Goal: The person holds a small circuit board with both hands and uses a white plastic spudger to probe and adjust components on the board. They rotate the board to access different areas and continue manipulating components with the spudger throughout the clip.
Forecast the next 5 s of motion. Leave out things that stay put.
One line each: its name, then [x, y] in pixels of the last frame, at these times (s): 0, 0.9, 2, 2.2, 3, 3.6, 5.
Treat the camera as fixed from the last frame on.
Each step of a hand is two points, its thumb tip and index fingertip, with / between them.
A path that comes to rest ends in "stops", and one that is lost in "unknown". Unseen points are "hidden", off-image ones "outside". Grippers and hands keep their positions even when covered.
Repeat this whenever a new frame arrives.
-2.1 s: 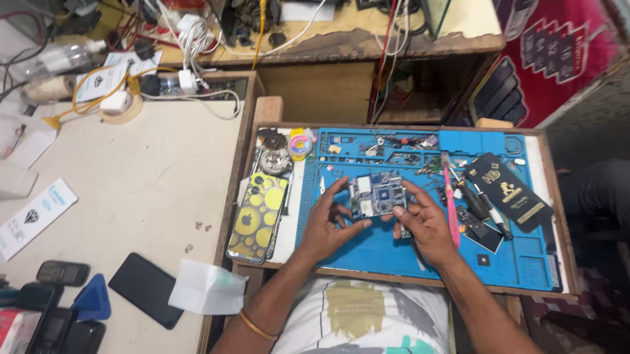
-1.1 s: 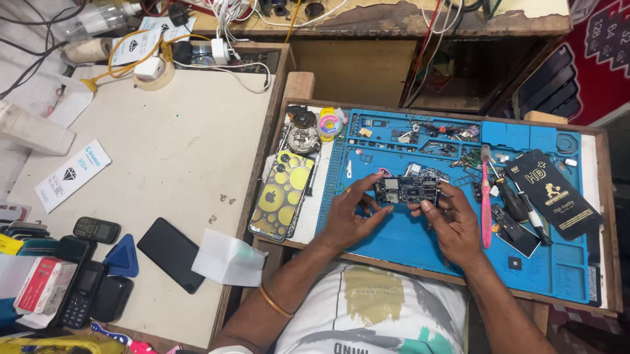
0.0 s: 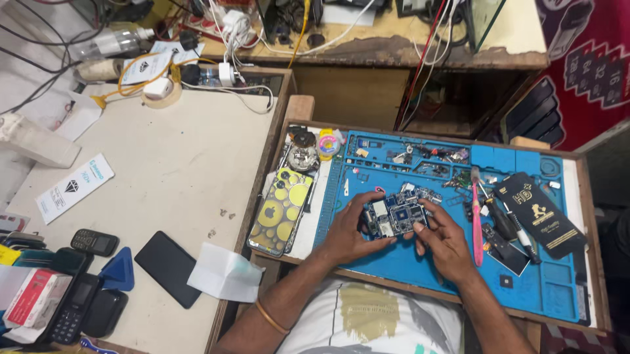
left hand: [393, 242]/[381, 194] [388, 245]/[378, 198] [387, 245]/[374, 201] [389, 245]/[374, 197] [387, 244]/[372, 196] [390, 249]/[378, 199] [394, 259]/[385, 203]
right hand: [419, 228]/[417, 202] [415, 229]/[412, 204] [414, 227]/[416, 201] [443, 208]/[441, 185] [625, 101]/[503, 57] [423, 227]/[419, 213] [422, 234]/[424, 205]

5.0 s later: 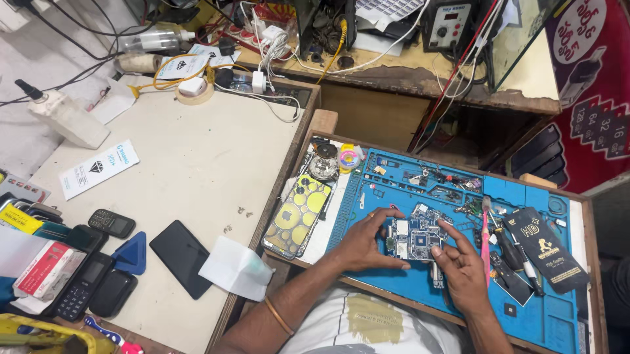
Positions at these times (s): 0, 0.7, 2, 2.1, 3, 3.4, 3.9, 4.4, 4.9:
blue L-shaped circuit board with silver shields: [413, 240] [413, 239] [414, 226] [414, 226] [413, 236] stops
left hand: [406, 271]/[402, 216] [405, 267]/[402, 216] [408, 252]/[399, 204] [410, 253]/[399, 203] [409, 263]/[403, 211] stops
right hand: [435, 251]/[439, 223] [428, 258]/[439, 223] [440, 252]/[437, 238] [442, 253]/[438, 239] [436, 248]/[430, 231] stops

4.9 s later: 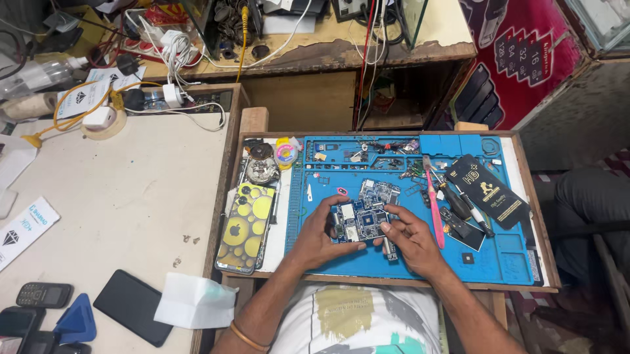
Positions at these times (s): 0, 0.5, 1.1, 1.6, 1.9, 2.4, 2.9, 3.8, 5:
blue L-shaped circuit board with silver shields: [359, 221] [360, 220] [372, 214] [370, 218] [370, 220] [368, 221] [367, 223] [372, 235] [374, 231]
left hand: [363, 249]/[346, 199] [360, 248]/[346, 200] [360, 242]/[347, 195] [350, 227]/[344, 201] [349, 225]/[345, 202] [360, 247]/[350, 203] [358, 245]/[350, 208] [362, 259]/[359, 214] [356, 241]/[358, 218]
right hand: [386, 228]/[381, 210] [386, 229]/[381, 210] [395, 225]/[394, 206] [387, 232]/[385, 220] [388, 231]/[386, 221] [391, 229]/[388, 217] [390, 230]/[386, 218] [389, 238]/[397, 212] [384, 238]/[398, 221]

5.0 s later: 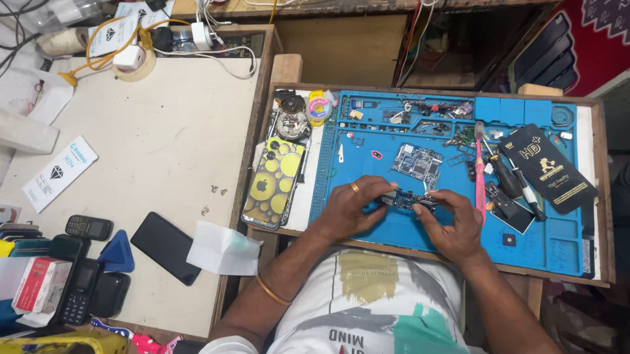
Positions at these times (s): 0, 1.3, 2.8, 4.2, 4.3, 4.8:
left hand: [386, 209]/[393, 185] [391, 229]/[393, 174] [389, 220]/[385, 183] [387, 217]/[389, 205] [387, 210]/[383, 198] [393, 213]/[392, 178]
right hand: [417, 208]/[436, 192] [424, 201]/[437, 167] [423, 202]/[429, 169] [426, 214]/[422, 203] [424, 216]/[426, 204] [424, 203]/[426, 185]

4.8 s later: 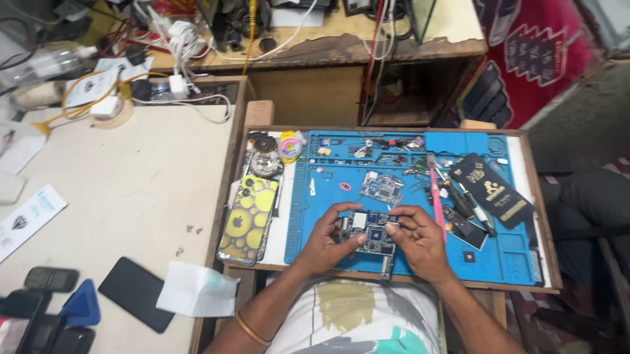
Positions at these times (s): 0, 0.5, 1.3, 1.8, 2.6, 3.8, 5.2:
blue L-shaped circuit board with silver shields: [368, 233] [371, 234] [373, 232] [366, 222] [368, 222] [368, 219] [362, 217]
left hand: [364, 241]/[360, 209] [370, 269]/[364, 210] [373, 264]/[362, 209] [368, 251]/[351, 200] [371, 253]/[352, 202] [368, 247]/[354, 197] [366, 245]/[349, 198]
right hand: [391, 230]/[391, 213] [391, 226]/[387, 210] [392, 222]/[388, 205] [389, 223]/[385, 200] [389, 223]/[386, 196] [387, 226]/[389, 196] [380, 227]/[384, 196]

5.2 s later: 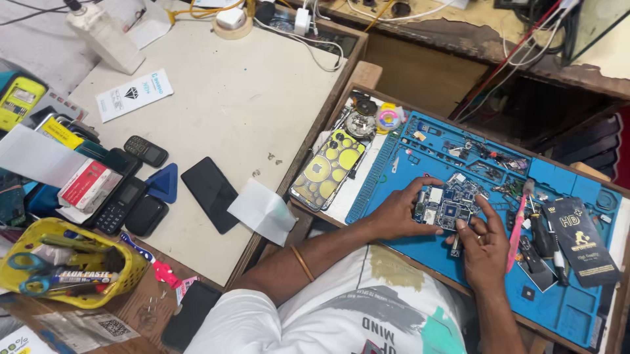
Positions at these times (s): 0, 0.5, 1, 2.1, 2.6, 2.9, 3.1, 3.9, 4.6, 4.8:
left hand: [439, 235]/[440, 184] [438, 235]/[441, 187] [438, 231]/[435, 183] [445, 231]/[440, 181] [443, 225]/[438, 176] [443, 223]/[442, 170] [439, 223]/[439, 168] [440, 227]/[443, 176] [439, 242]/[445, 196] [437, 206]/[439, 198]
right hand: [457, 225]/[475, 197] [462, 222]/[476, 199] [460, 225]/[474, 200] [464, 224]/[480, 199] [470, 225]/[480, 201] [473, 224]/[473, 206] [469, 224]/[464, 216] [462, 226]/[459, 236] [469, 224]/[475, 239] [474, 222]/[476, 222]

